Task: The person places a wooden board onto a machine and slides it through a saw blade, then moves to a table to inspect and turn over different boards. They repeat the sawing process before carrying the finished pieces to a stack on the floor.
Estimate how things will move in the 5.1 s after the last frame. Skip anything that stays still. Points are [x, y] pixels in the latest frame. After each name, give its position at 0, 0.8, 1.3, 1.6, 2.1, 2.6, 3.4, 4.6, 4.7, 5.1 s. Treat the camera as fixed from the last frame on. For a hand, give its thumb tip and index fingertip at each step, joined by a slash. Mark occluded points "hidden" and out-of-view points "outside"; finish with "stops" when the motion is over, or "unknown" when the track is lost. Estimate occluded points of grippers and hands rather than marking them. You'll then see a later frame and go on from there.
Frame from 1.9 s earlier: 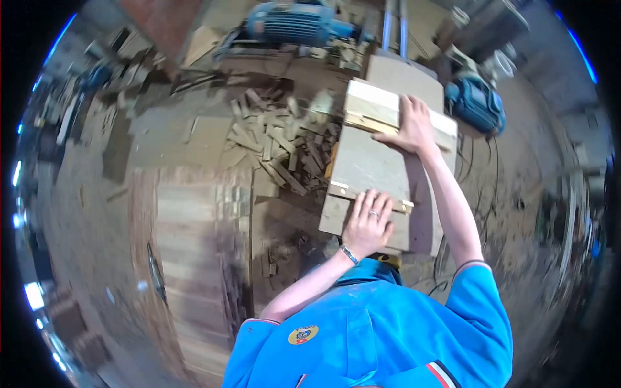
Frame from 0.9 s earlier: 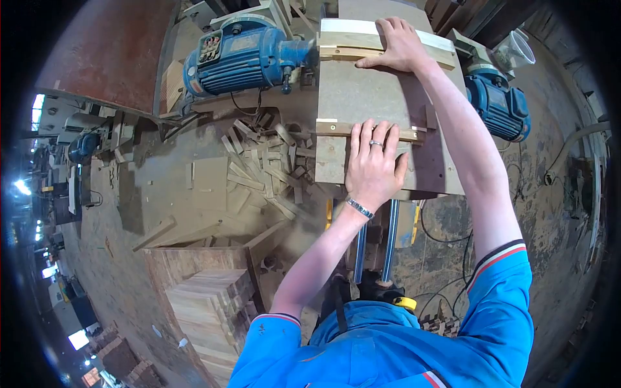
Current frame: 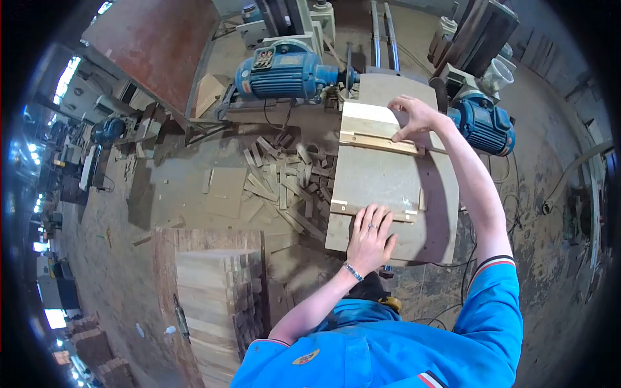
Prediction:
sliding saw table with wooden fences: [393, 173] [387, 269] [387, 269] [387, 269] [387, 269] [387, 269] [390, 154] [390, 80] [387, 87] [386, 132]
short pale wooden board: [388, 128] [399, 259] [337, 233] [334, 242] [338, 249] [348, 247] [364, 151] [375, 68] [374, 73] [373, 116]
short pale wooden board: [386, 114] [384, 273] [343, 224] [342, 230] [344, 239] [345, 238] [356, 136] [374, 58] [372, 63] [368, 109]
left hand: [395, 236]/[390, 213] [332, 317]/[314, 278] [326, 248]/[343, 216] [340, 260]/[353, 220] [288, 255]/[275, 241] [298, 260]/[287, 249] [293, 248]/[289, 240] [310, 328]/[305, 328] [314, 335]/[311, 335] [316, 334]/[314, 333]
right hand: [398, 140]/[391, 105] [375, 335]/[360, 255] [322, 324]/[317, 301] [335, 247]/[355, 216] [341, 249]/[355, 231] [345, 285]/[364, 236] [360, 178]/[374, 130] [359, 78]/[372, 50] [359, 86]/[371, 56] [365, 133]/[370, 97]

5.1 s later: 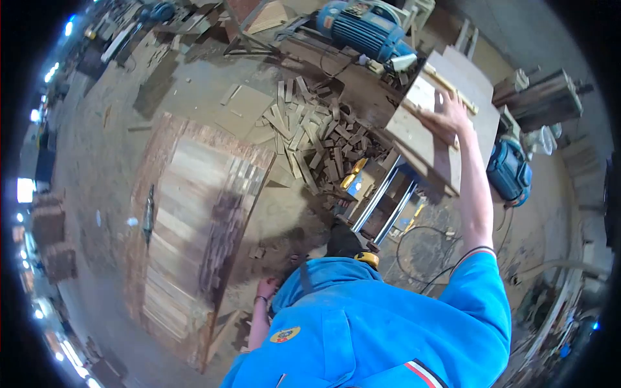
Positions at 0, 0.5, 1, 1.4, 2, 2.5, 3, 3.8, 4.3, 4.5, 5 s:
sliding saw table with wooden fences: [446, 121] [396, 228] stops
short pale wooden board: [429, 107] [426, 148] [215, 257] [183, 294] [177, 304] [177, 304] [177, 304] [177, 304] [177, 304] [177, 304] hidden
short pale wooden board: [435, 97] [411, 150] [191, 297] [170, 329] [181, 316] [181, 308] [184, 309] [184, 309] [184, 309] [184, 309] hidden
left hand: [278, 279]/[275, 278] [268, 301]/[266, 296] [211, 332]/[194, 317] [181, 345]/[176, 338] [184, 326]/[185, 325] [196, 323]/[199, 321] [340, 378]/[339, 372] [300, 368]/[317, 372] [289, 374]/[307, 379] outside/[295, 385] [249, 386]/outside
right hand: [423, 114]/[440, 89] [405, 168]/[409, 131] [189, 298]/[187, 297] [156, 342]/[162, 334] [169, 334]/[153, 328] [168, 329]/[153, 328] [132, 352]/[142, 366] [264, 379]/[267, 371] [276, 371]/[276, 362] [276, 374]/[276, 366] outside/[201, 383]

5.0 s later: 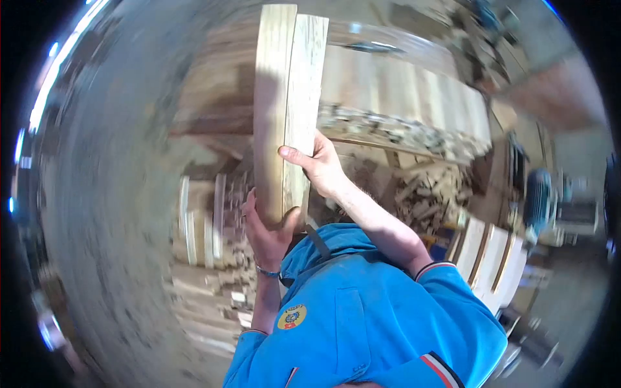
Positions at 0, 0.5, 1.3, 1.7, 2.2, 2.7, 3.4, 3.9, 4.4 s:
curved tan wooden board: [274, 112] [441, 153] [461, 211] [480, 223] [502, 245] [474, 210] [576, 260] [568, 226] [552, 219]
curved grey-streaked wooden board: [305, 112] [488, 205] [496, 256] [536, 315] [543, 309] [532, 310] [565, 266] [564, 242] [562, 217]
left hand: [298, 212]/[253, 190] [358, 226]/[378, 206] [395, 236]/[401, 219] [451, 223]/[448, 212] [489, 219]/[481, 215] [470, 184]/[464, 190] [485, 230]/[492, 213] [477, 221]/[480, 208] [470, 245]/[489, 237]
right hand: [281, 150]/[282, 129] [479, 195]/[445, 178] [459, 239]/[449, 226] [501, 318]/[498, 298] [511, 305]/[499, 301] [491, 309]/[513, 301] [547, 268]/[541, 238] [534, 259]/[532, 225] [490, 213]/[529, 243]

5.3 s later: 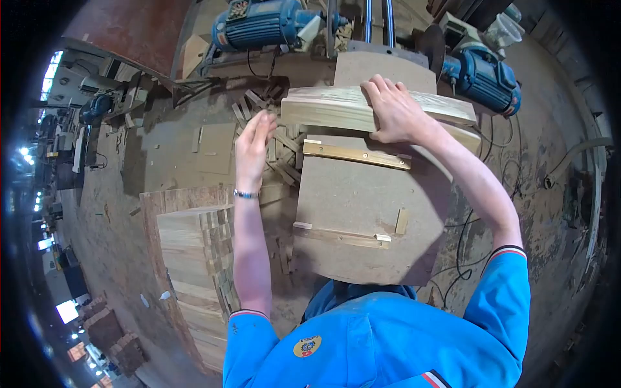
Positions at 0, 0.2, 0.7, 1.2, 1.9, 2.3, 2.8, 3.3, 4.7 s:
sliding saw table with wooden fences: [371, 184] [371, 184] [371, 184] [373, 189] [378, 121] [377, 62] [379, 40] [381, 82] [368, 216]
curved tan wooden board: [376, 118] [379, 126] [390, 142] [389, 151] [384, 74] [385, 21] [393, 9] [397, 41] [309, 248]
curved grey-streaked wooden board: [376, 99] [377, 106] [392, 121] [394, 132] [384, 59] [385, 11] [394, 0] [398, 31] [307, 217]
left hand: [261, 116]/[265, 112] [291, 103]/[291, 105] [307, 116]/[298, 112] [331, 185]/[322, 160] [389, 174]/[396, 155] [397, 92]/[399, 76] [392, 62]/[396, 52] [390, 126]/[397, 109] [240, 247]/[241, 207]
right hand: [374, 130]/[369, 87] [359, 140]/[371, 91] [355, 161]/[381, 102] [344, 168]/[373, 110] [352, 89]/[371, 46] [358, 32]/[371, 0] [358, 15]/outside [364, 46]/[375, 19] [316, 346]/[292, 309]

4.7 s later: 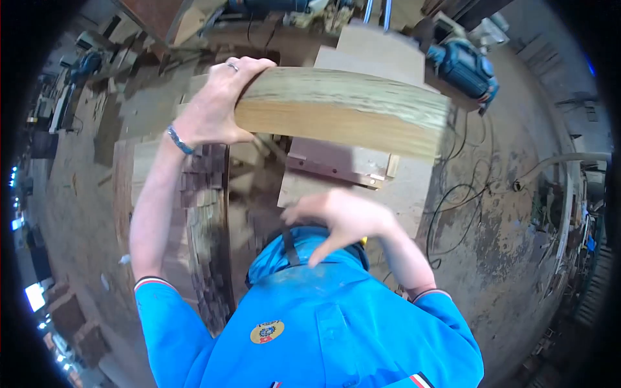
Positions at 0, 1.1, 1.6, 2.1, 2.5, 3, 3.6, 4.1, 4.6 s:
sliding saw table with wooden fences: [361, 150] [361, 150] [361, 150] [376, 64] [383, 23] outside outside [376, 12] [374, 75]
curved tan wooden board: [325, 124] [303, 149] [305, 142] [328, 73] [339, 25] outside outside [368, 10] [362, 59]
curved grey-streaked wooden board: [330, 89] [305, 128] [309, 123] [332, 60] [341, 18] outside outside [372, 3] [365, 47]
wooden offcut pieces: hidden hidden hidden hidden hidden outside outside [266, 163] [276, 193]
left hand: [246, 127]/[273, 66] [234, 112]/[216, 109] [239, 111]/[227, 107] [256, 67]/[277, 32] [280, 17]/outside outside outside [265, 156]/[274, 162] [283, 199]/[279, 196]
right hand: [317, 266]/[289, 217] [312, 147]/[332, 113] [320, 171]/[348, 116] [340, 89]/[364, 48] [354, 34]/[372, 6] [362, 3]/outside outside [353, 7]/outside [362, 69]/[359, 43]

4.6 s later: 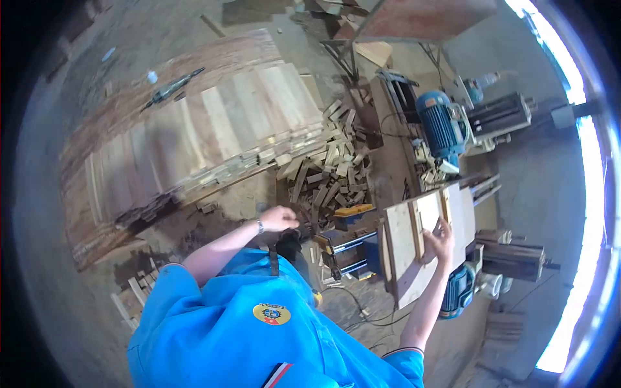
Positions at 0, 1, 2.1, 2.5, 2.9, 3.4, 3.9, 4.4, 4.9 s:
sliding saw table with wooden fences: [427, 242] [361, 278] stops
curved tan wooden board: [427, 225] [207, 212] [117, 193] [117, 193] [117, 193] [117, 193] [117, 193] hidden hidden
curved grey-streaked wooden board: [436, 221] [207, 170] [112, 179] [110, 174] [110, 174] [110, 174] [110, 174] hidden hidden
reddish-brown wooden board: hidden hidden hidden [168, 375] [167, 381] [166, 380] [164, 381] [81, 316] [124, 260]
pale yellow wooden board: hidden hidden hidden [162, 367] [160, 374] [160, 374] [160, 373] [88, 299] [159, 272]
left hand: [298, 227]/[293, 221] [177, 249]/[163, 216] [132, 274]/[137, 272] [185, 350]/[193, 358] [169, 369]/[185, 384] [172, 366]/[184, 380] [164, 366]/[182, 378] [131, 351]/[127, 332] [140, 309]/[127, 281]
right hand: [425, 232]/[440, 219] [170, 203]/[159, 196] [85, 209]/[77, 201] [97, 302]/[91, 293] [131, 333]/[130, 322] [125, 334]/[123, 324] [136, 342]/[132, 329] [88, 346]/[77, 330] [152, 281]/[143, 253]

